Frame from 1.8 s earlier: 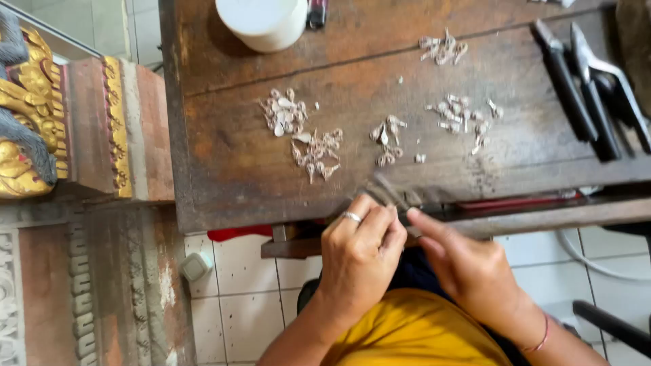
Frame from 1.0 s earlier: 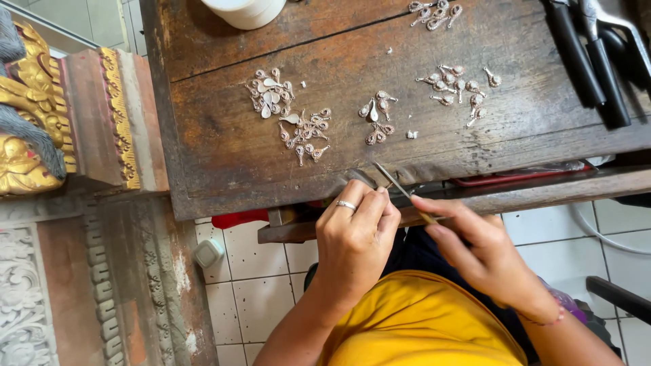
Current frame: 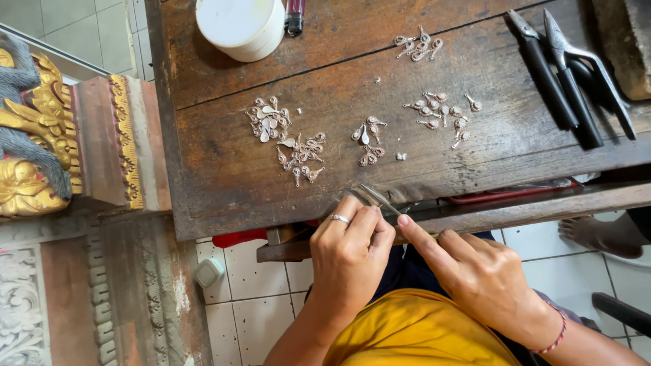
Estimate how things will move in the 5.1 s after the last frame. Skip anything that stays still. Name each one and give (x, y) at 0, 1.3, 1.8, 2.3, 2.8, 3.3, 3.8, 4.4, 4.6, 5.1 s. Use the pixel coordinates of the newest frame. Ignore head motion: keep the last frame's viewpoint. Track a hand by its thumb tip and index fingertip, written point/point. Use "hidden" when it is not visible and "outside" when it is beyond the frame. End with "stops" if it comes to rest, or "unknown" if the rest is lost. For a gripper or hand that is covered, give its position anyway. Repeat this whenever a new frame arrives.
needle file with yellow wooden handle: (404, 221) (403, 216) (418, 235) (406, 226) (425, 236) (430, 236) (429, 242) (427, 207) (414, 204) (420, 203)
small silver jewelry piece: (378, 207) (379, 205) (377, 207) (377, 206) (378, 206) (380, 205) (381, 204) (382, 219) (384, 222) (374, 215)
left hand: (368, 215)/(369, 238) (370, 215)/(370, 236) (370, 214)/(372, 234) (372, 210)/(374, 227) (369, 214)/(370, 236) (369, 214)/(370, 237) (370, 213)/(371, 236) (376, 226)/(376, 231) (379, 230)/(376, 236) (371, 221)/(370, 226)
right hand: (432, 246)/(405, 220) (420, 247)/(404, 217) (434, 263)/(417, 235) (424, 251)/(406, 227) (455, 258)/(423, 235) (465, 255)/(427, 236) (441, 258)/(422, 233) (408, 224)/(402, 205) (397, 220)/(393, 217) (406, 226)/(413, 182)

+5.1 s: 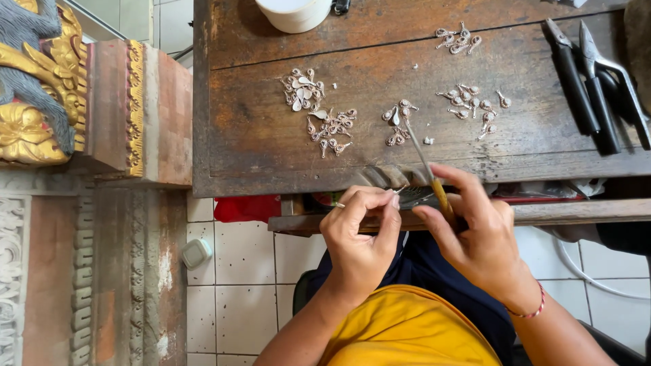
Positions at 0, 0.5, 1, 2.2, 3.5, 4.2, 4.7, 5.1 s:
needle file with yellow wooden handle: (438, 190) (436, 221) (429, 220) (414, 206) (425, 202) (437, 198) (426, 219) (419, 240)
small silver jewelry piece: (397, 191) (393, 188) (390, 188) (390, 188) (391, 184) (403, 205) (395, 188) (395, 187)
left hand: (393, 197)/(392, 201) (387, 195)/(390, 201) (384, 196)/(387, 208) (382, 194)/(389, 202) (386, 192)/(387, 201) (404, 209)/(403, 215) (394, 194)/(391, 201) (395, 194)/(391, 210)
right hand: (421, 210)/(434, 169) (444, 252)/(438, 219) (443, 246)/(428, 221) (430, 235)/(414, 207) (427, 225)/(422, 189) (415, 207)/(417, 212) (426, 235)/(426, 207) (428, 251)/(414, 233)

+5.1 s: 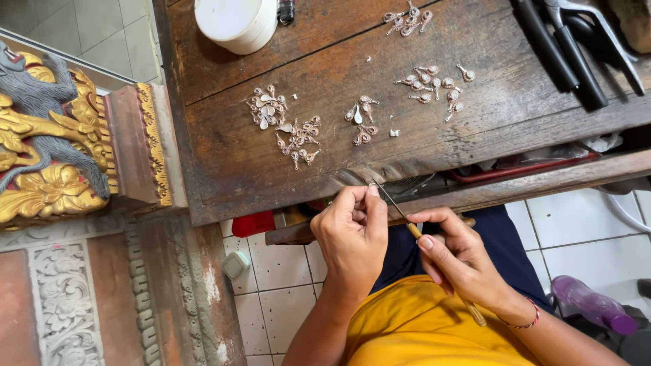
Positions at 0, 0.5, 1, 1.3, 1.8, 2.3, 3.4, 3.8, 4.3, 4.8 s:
needle file with yellow wooden handle: (414, 230) (408, 211) (413, 203) (400, 204) (398, 198) (410, 193) (548, 202) (424, 220) (404, 204) (406, 204)
small silver jewelry piece: (372, 184) (373, 185) (373, 183) (374, 184) (379, 186) (384, 207) (337, 210) (375, 188) stops
left hand: (372, 191)/(373, 208) (371, 189)/(373, 208) (372, 190)/(370, 210) (375, 192)/(372, 207) (374, 193)/(373, 205) (379, 213)/(375, 224) (339, 217)/(335, 211) (376, 194)/(377, 203) (378, 196)/(379, 209) (376, 194)/(376, 209)
right hand: (424, 240)/(409, 223) (417, 223)/(403, 205) (421, 216)/(407, 196) (410, 221)/(396, 205) (407, 218)/(394, 197) (397, 209)/(398, 210) (551, 210)/(547, 145) (432, 232)/(421, 208) (411, 220)/(396, 195) (418, 227)/(403, 200)

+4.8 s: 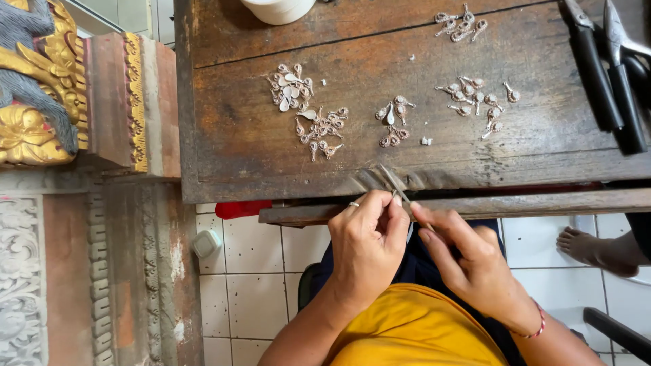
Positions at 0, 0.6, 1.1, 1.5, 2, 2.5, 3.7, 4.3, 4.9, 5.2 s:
needle file with yellow wooden handle: (416, 213) (422, 209) (445, 206) (435, 198) (436, 207) (421, 235) (414, 219) (415, 227) (431, 212) (416, 221)
small silver jewelry piece: (395, 193) (396, 190) (397, 189) (401, 210) (395, 196) (392, 193) (391, 193) (393, 194) stops
left hand: (395, 200)/(393, 216) (393, 198)/(386, 215) (395, 202)/(387, 211) (396, 219)/(390, 227) (394, 203)/(398, 205) (390, 194)/(396, 211) (391, 200)/(387, 222) (391, 197)/(389, 221) (396, 201)/(384, 225) (394, 204)/(388, 224)
right hand: (425, 238)/(414, 209) (431, 227)/(414, 197) (449, 231)/(436, 194) (415, 208)/(422, 214) (425, 221)/(436, 183) (429, 246)/(423, 229) (418, 236)/(413, 218) (421, 239)/(414, 222) (436, 228)/(428, 207) (422, 241)/(417, 223)

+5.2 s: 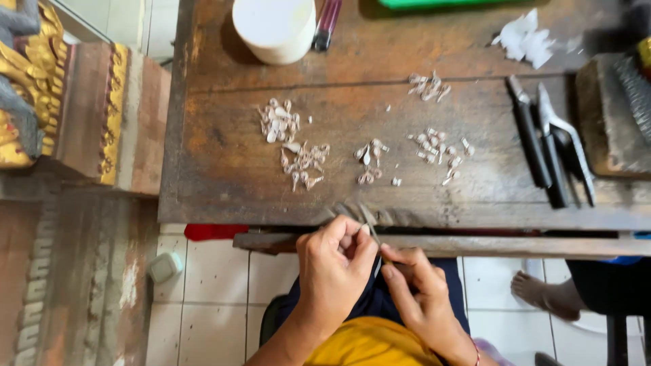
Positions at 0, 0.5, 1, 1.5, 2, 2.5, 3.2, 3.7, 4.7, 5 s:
needle file with yellow wooden handle: (382, 252) (380, 243) (401, 270) (393, 267) (407, 248) (386, 245) (385, 245) (387, 238) (391, 248) (423, 245)
small silver jewelry piece: (365, 227) (365, 228) (365, 225) (366, 225) (369, 225) (369, 226) (368, 225) (368, 223) (366, 225) (383, 242)
left hand: (363, 234)/(356, 253) (363, 234)/(357, 250) (366, 230)/(356, 252) (364, 230)/(357, 250) (367, 233)/(362, 241) (363, 231)/(360, 241) (359, 231)/(355, 248) (364, 232)/(358, 244) (363, 230)/(358, 241) (381, 250)/(379, 253)
right hand: (387, 272)/(383, 254) (386, 268)/(381, 244) (407, 282)/(401, 265) (397, 283)/(394, 264) (409, 265)/(405, 243) (391, 269)/(387, 245) (391, 270)/(387, 247) (389, 258)/(388, 233) (392, 266)/(385, 239) (396, 248)/(395, 246)

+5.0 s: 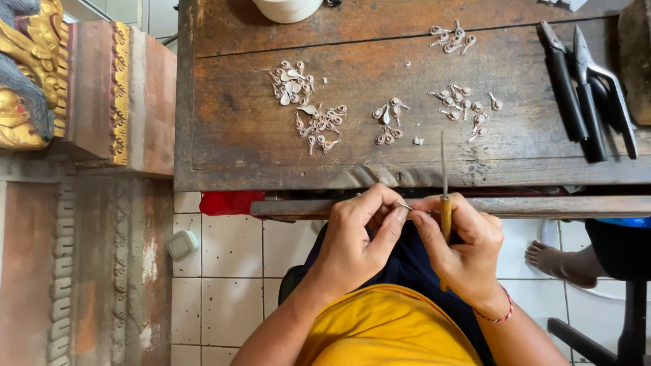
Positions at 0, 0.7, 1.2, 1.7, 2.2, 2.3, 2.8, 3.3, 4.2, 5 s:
needle file with yellow wooden handle: (446, 208) (442, 225) (438, 205) (441, 202) (429, 208) (437, 210) (430, 238) (415, 223) (421, 221) (410, 206)
small silver jewelry piece: (405, 206) (405, 200) (404, 216) (408, 217) (398, 208) (384, 197) (385, 191) stops
left hand: (404, 212)/(402, 216) (407, 213)/(402, 203) (407, 225)/(400, 222) (408, 222)/(406, 223) (394, 214)/(392, 217) (381, 205)/(379, 208) (383, 201)/(382, 196) (384, 196)/(385, 200) (384, 192)/(382, 205) (383, 192)/(379, 207)
right hand: (417, 213)/(416, 211) (416, 221)/(413, 208) (413, 213)/(410, 215) (416, 212)/(413, 214) (412, 222)/(429, 178) (424, 232)/(449, 189) (434, 260)/(427, 228) (421, 253)/(413, 222) (429, 257)/(422, 219) (427, 231)/(411, 206)

